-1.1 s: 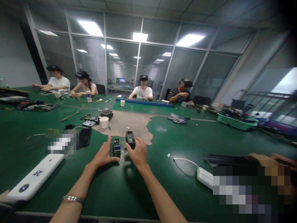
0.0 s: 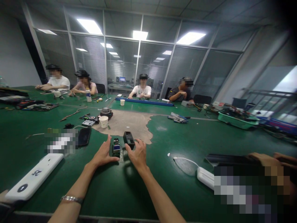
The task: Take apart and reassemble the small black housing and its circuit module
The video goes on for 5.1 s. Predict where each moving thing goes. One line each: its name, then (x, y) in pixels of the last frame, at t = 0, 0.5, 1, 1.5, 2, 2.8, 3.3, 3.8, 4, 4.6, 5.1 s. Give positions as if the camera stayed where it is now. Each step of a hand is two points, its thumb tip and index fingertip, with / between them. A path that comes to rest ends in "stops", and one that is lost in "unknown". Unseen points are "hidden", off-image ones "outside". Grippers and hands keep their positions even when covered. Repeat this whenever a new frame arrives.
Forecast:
small black housing: (129, 140) (117, 142) (116, 145) (127, 137) (135, 145) (123, 140) (116, 144) (116, 145) (117, 144) (134, 145) (134, 146)
right hand: (128, 144)/(132, 143) (114, 145)/(120, 144) (112, 151)/(121, 147) (125, 141)/(130, 140) (132, 150)/(138, 148) (122, 144)/(126, 143) (113, 148)/(119, 147) (113, 152)/(120, 149) (114, 148)/(119, 146) (132, 149)/(136, 148) (131, 151)/(139, 146)

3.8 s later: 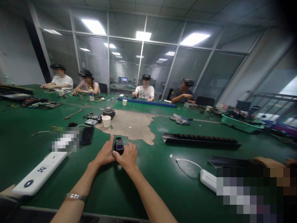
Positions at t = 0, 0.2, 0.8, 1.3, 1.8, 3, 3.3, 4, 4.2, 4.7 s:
small black housing: (119, 145) (120, 143) (137, 145) (136, 146) (126, 141) (119, 146) (122, 139) (136, 145) stops
right hand: (116, 151)/(123, 148) (117, 148)/(122, 146) (135, 149)/(139, 148) (134, 151)/(142, 147) (124, 144)/(128, 143) (116, 151)/(123, 147) (121, 143)/(126, 141) (134, 150)/(139, 147) (133, 151)/(141, 146) (134, 148)/(138, 147)

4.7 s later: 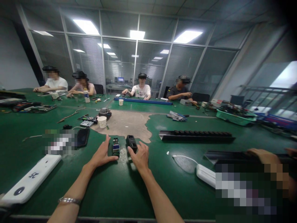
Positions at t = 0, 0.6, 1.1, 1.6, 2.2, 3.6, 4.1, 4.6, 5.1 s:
small black housing: (131, 144) (117, 140) (116, 143) (116, 145) (128, 139) (126, 140) (120, 140) (120, 145) (124, 139)
left hand: (117, 157)/(108, 134) (117, 157)/(108, 134) (115, 155)/(108, 135) (112, 155)/(109, 135) (117, 156)/(109, 134) (120, 156)/(113, 136) (119, 156)/(111, 135) (116, 156)/(112, 136) (119, 157)/(115, 140)
right hand: (130, 147)/(134, 146) (114, 144)/(120, 143) (112, 147)/(119, 145) (111, 151)/(120, 148) (125, 143)/(130, 142) (124, 143)/(130, 143) (117, 143)/(124, 144) (116, 151)/(124, 148) (122, 143)/(127, 141)

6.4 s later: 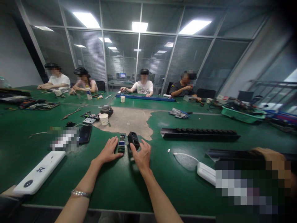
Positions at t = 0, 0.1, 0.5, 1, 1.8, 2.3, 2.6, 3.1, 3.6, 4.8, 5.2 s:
small black housing: (134, 141) (131, 139) (123, 137) (121, 141) (133, 138) (135, 143) (135, 142) (124, 138) (122, 141) (134, 142) (133, 143)
left hand: (122, 154)/(119, 139) (122, 154)/(119, 138) (121, 153)/(118, 138) (119, 152)/(113, 132) (122, 153)/(117, 136) (122, 153)/(121, 141) (122, 152)/(121, 141) (121, 152)/(121, 140) (119, 151)/(115, 134) stops
right hand: (132, 144)/(136, 144) (130, 142)/(134, 142) (120, 140)/(126, 141) (118, 146)/(125, 145) (131, 142)/(135, 142) (132, 149)/(140, 145) (133, 147)/(138, 146) (121, 142)/(126, 142) (119, 147)/(126, 145) (131, 145)/(136, 144) (131, 149)/(139, 143)

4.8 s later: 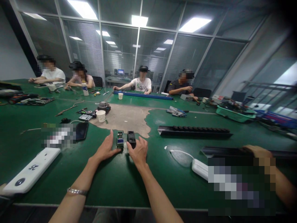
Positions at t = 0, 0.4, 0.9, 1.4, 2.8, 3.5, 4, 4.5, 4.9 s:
small black housing: (131, 139) (131, 141) (132, 138) (121, 135) (131, 136) (132, 140) (128, 135) (121, 135) (120, 138)
right hand: (129, 143)/(134, 142) (128, 146)/(137, 140) (129, 141)/(134, 141) (118, 138)/(124, 138) (129, 139)/(133, 139) (129, 145)/(138, 141) (126, 137)/(131, 138) (117, 137)/(124, 137) (116, 141)/(123, 141)

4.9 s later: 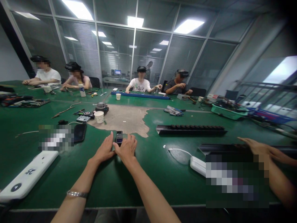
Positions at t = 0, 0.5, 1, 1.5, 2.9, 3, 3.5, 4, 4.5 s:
small black housing: (119, 138) (120, 139) (129, 133) (131, 139) (119, 136) (119, 137) (120, 139) (120, 139) (130, 136)
right hand: (115, 142)/(123, 141) (115, 143)/(123, 141) (126, 135)/(131, 135) (129, 143)/(133, 143) (116, 140)/(123, 139) (116, 141)/(123, 140) (116, 144)/(124, 141) (117, 143)/(122, 141) (128, 140)/(133, 139)

